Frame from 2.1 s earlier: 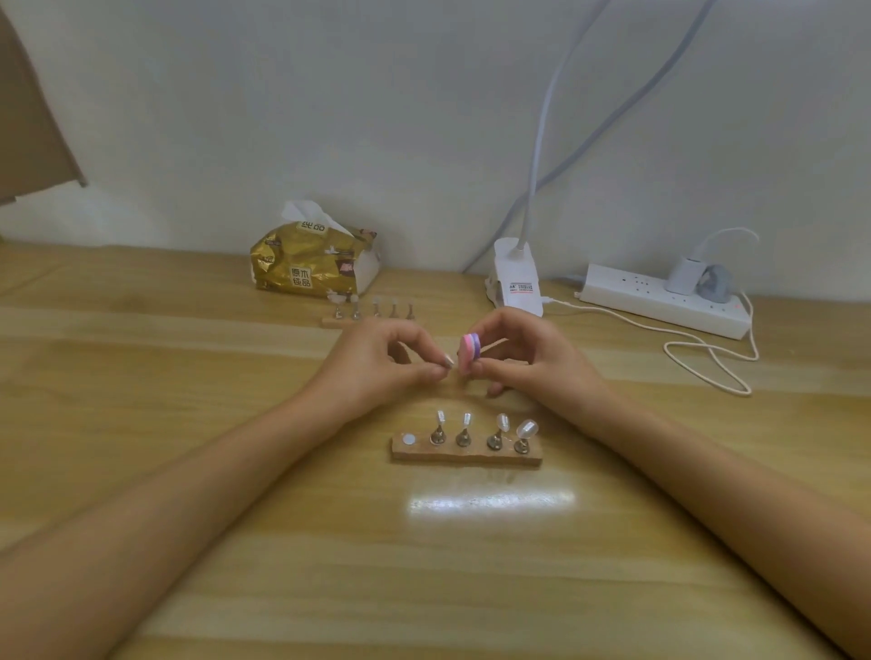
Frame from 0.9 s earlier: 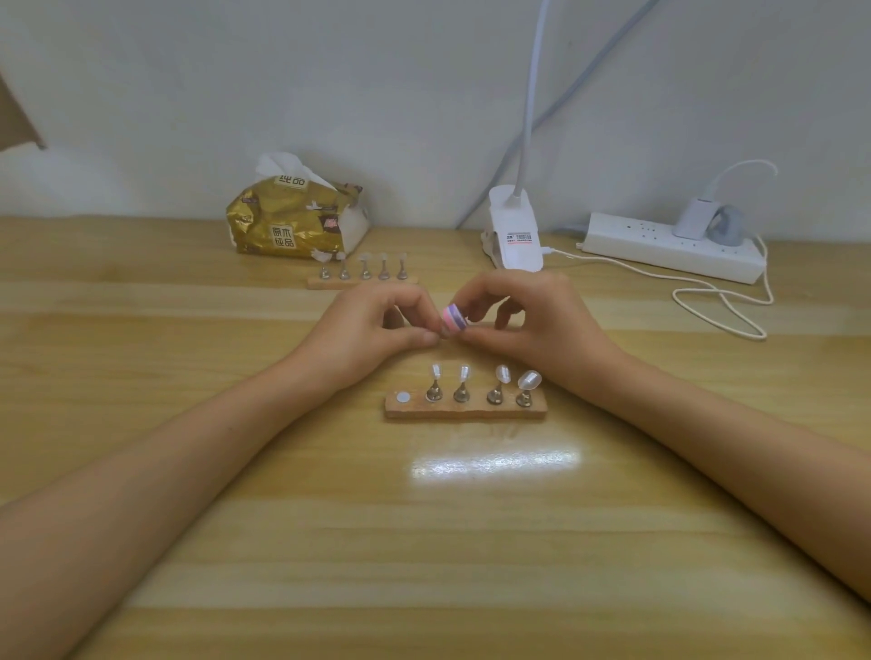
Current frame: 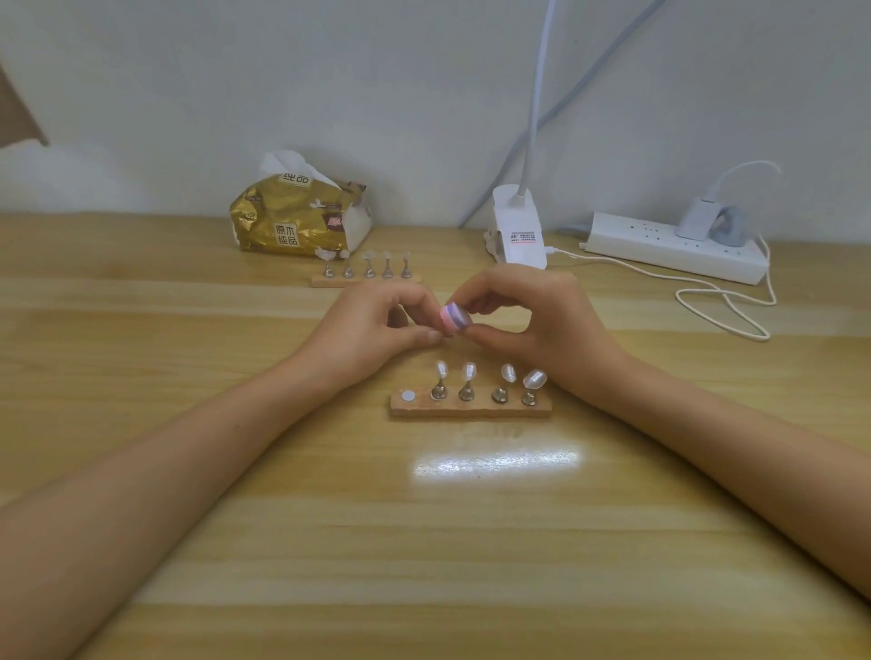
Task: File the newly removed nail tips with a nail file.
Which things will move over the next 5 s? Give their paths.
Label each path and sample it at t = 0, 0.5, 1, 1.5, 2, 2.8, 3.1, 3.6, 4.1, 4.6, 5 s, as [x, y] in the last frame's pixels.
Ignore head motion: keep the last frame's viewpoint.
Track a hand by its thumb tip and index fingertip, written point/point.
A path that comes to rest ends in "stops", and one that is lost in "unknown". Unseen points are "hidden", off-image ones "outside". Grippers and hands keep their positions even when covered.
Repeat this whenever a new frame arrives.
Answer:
pink and purple nail buffer: [455, 317] [460, 317] [495, 320] [460, 316] stops
right hand: [459, 322]/[462, 314] [466, 320]/[469, 313] [487, 329]/[481, 307] [460, 333]/[465, 308] [460, 322]/[465, 311] stops

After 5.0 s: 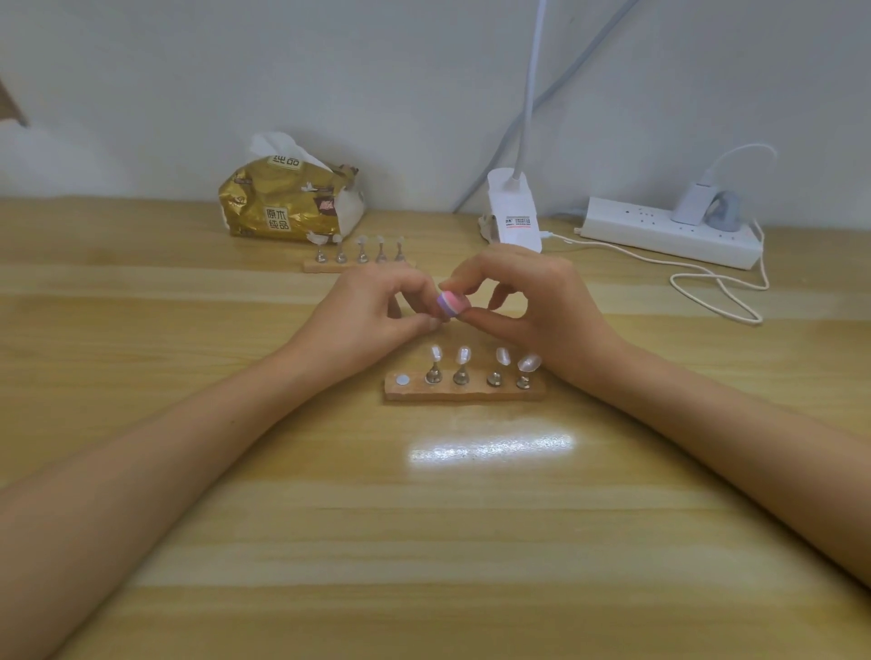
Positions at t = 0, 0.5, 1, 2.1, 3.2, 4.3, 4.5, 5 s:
pink and purple nail buffer: [452, 303] [466, 285] [454, 306] [455, 303] [446, 304] [445, 298] stops
right hand: [455, 304]/[460, 301] [465, 295]/[468, 280] [455, 308]/[463, 299] [454, 311]/[467, 299] [452, 306]/[459, 299] stops

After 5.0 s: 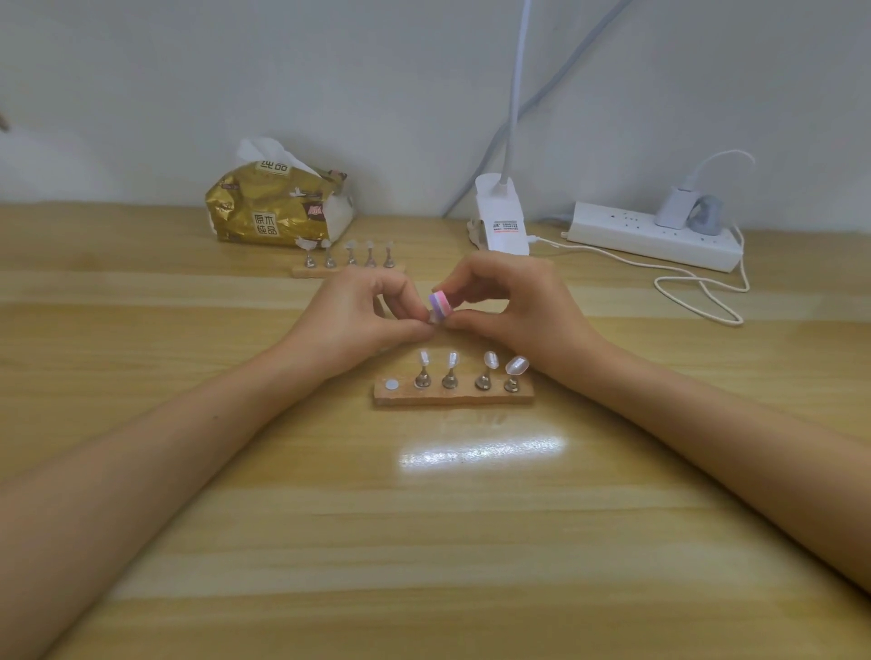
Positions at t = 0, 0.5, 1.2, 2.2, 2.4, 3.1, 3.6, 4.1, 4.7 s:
pink and purple nail buffer: [440, 303] [437, 304] [438, 310] [446, 299] [444, 300] [451, 288] [452, 289] [449, 296] [434, 307]
nail tip on metal stand: [433, 318] [429, 319] hidden [387, 370] [387, 363] [401, 364] stops
nail tip on metal stand: [423, 370] [423, 370] [423, 370] [423, 370] [423, 370] [423, 370] [433, 362] [424, 283] [426, 320]
left hand: [435, 333]/[423, 328] [431, 337]/[424, 329] [436, 332]/[422, 328] [390, 381]/[396, 369] [384, 374]/[394, 363] [404, 373]/[422, 360] [439, 374]/[440, 365] [438, 292]/[435, 292] [426, 337]/[425, 323]

